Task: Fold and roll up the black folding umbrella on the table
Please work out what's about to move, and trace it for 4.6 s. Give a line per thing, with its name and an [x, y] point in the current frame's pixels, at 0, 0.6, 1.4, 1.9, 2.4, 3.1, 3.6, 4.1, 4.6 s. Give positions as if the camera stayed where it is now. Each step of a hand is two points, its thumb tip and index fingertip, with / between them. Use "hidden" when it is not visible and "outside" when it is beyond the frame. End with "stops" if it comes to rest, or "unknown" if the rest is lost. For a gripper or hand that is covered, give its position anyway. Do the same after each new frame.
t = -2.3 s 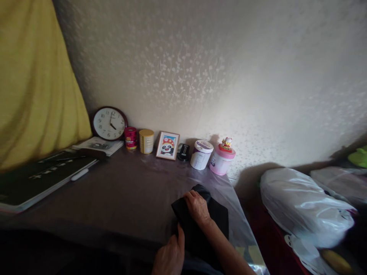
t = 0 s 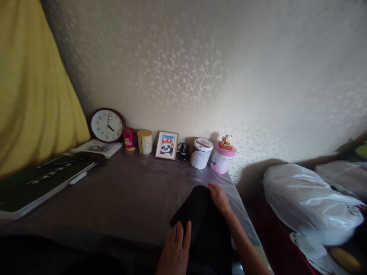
left hand: [177, 245]/[189, 222] [175, 252]/[188, 222] [178, 245]/[183, 226] [189, 238]/[191, 236] [185, 241]/[191, 218] [184, 238]/[187, 217] [188, 240]/[186, 217] [175, 250]/[186, 218] [179, 246]/[186, 221]
right hand: [211, 186]/[206, 185] [223, 215]/[221, 214] [192, 193]/[192, 191] [191, 199]/[187, 197] [194, 201]/[189, 198] [198, 202]/[193, 197] [225, 221]/[224, 219] [216, 206]/[212, 201] [192, 195]/[195, 188]

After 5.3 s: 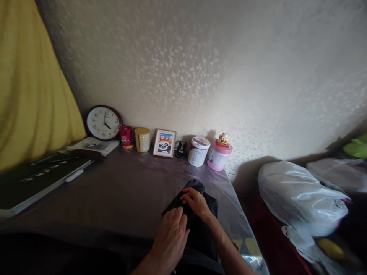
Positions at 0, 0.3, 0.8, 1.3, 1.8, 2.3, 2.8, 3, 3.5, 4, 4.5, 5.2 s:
left hand: [183, 227]/[185, 218] [178, 232]/[185, 213] [178, 233]/[184, 213] [181, 234]/[181, 213] [168, 245]/[181, 212] [167, 244]/[180, 212] [169, 241]/[180, 209] [168, 242]/[180, 209] [171, 245]/[179, 211] [175, 240]/[181, 211] [172, 243]/[178, 217] [176, 235]/[186, 213]
right hand: [185, 196]/[182, 193] [188, 198]/[183, 197] [202, 185]/[199, 181] unknown

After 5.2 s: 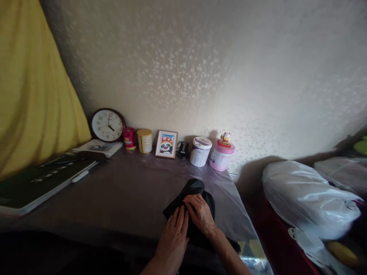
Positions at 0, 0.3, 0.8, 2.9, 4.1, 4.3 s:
left hand: [178, 235]/[188, 213] [178, 236]/[188, 213] [173, 243]/[186, 212] [170, 237]/[178, 203] [168, 242]/[179, 208] [167, 241]/[179, 209]
right hand: [188, 202]/[183, 201] [195, 195]/[191, 189] [196, 200]/[190, 195] unknown

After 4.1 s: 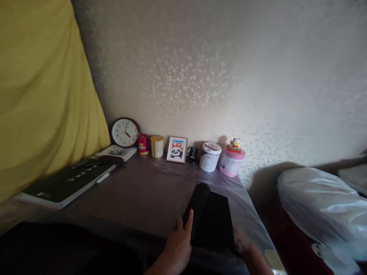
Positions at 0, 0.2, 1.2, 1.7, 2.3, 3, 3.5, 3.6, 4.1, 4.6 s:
left hand: [181, 244]/[190, 211] [180, 242]/[191, 212] [182, 241]/[191, 213] [182, 243]/[191, 213] [183, 243]/[188, 221] [191, 234]/[197, 220] [187, 236]/[196, 218] [186, 236]/[196, 218] [182, 234]/[196, 218] [180, 234]/[194, 215]

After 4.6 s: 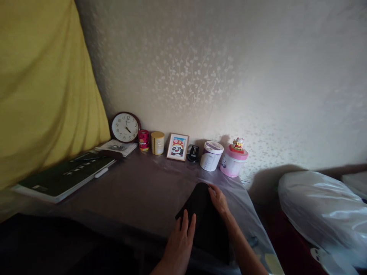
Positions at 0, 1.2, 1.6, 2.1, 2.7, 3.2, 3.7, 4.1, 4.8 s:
left hand: [179, 235]/[193, 215] [178, 238]/[193, 214] [179, 237]/[193, 213] [179, 239]/[191, 214] [182, 238]/[190, 220] [182, 238]/[190, 219] [181, 230]/[185, 222] [192, 229]/[193, 217] [187, 234]/[188, 212]
right hand: [210, 189]/[207, 185] [221, 212]/[220, 216] [221, 209]/[219, 215] [212, 195]/[210, 199] [195, 188]/[195, 191] [194, 189]/[195, 187] [189, 192]/[186, 194] [187, 195]/[182, 198] [196, 193]/[191, 191]

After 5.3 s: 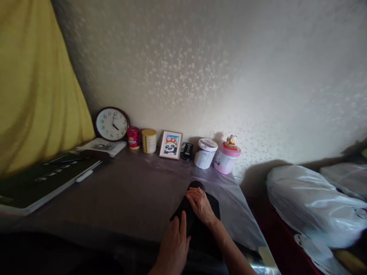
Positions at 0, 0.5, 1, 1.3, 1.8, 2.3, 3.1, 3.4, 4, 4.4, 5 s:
left hand: [181, 235]/[184, 214] [186, 236]/[184, 213] [179, 248]/[184, 213] [177, 249]/[183, 212] [177, 249]/[183, 213] [177, 248]/[183, 214] [175, 244]/[183, 214] [176, 246]/[182, 218] [175, 247]/[181, 221] [177, 246]/[183, 221] [180, 241]/[184, 227]
right hand: [191, 193]/[186, 191] [221, 193]/[217, 194] [218, 205]/[215, 207] [216, 204]/[214, 210] [218, 202]/[217, 210] [208, 192]/[208, 201] [197, 187]/[196, 189] [192, 187]/[193, 185] [186, 193]/[184, 193] [187, 198]/[183, 194] [187, 198]/[183, 194]

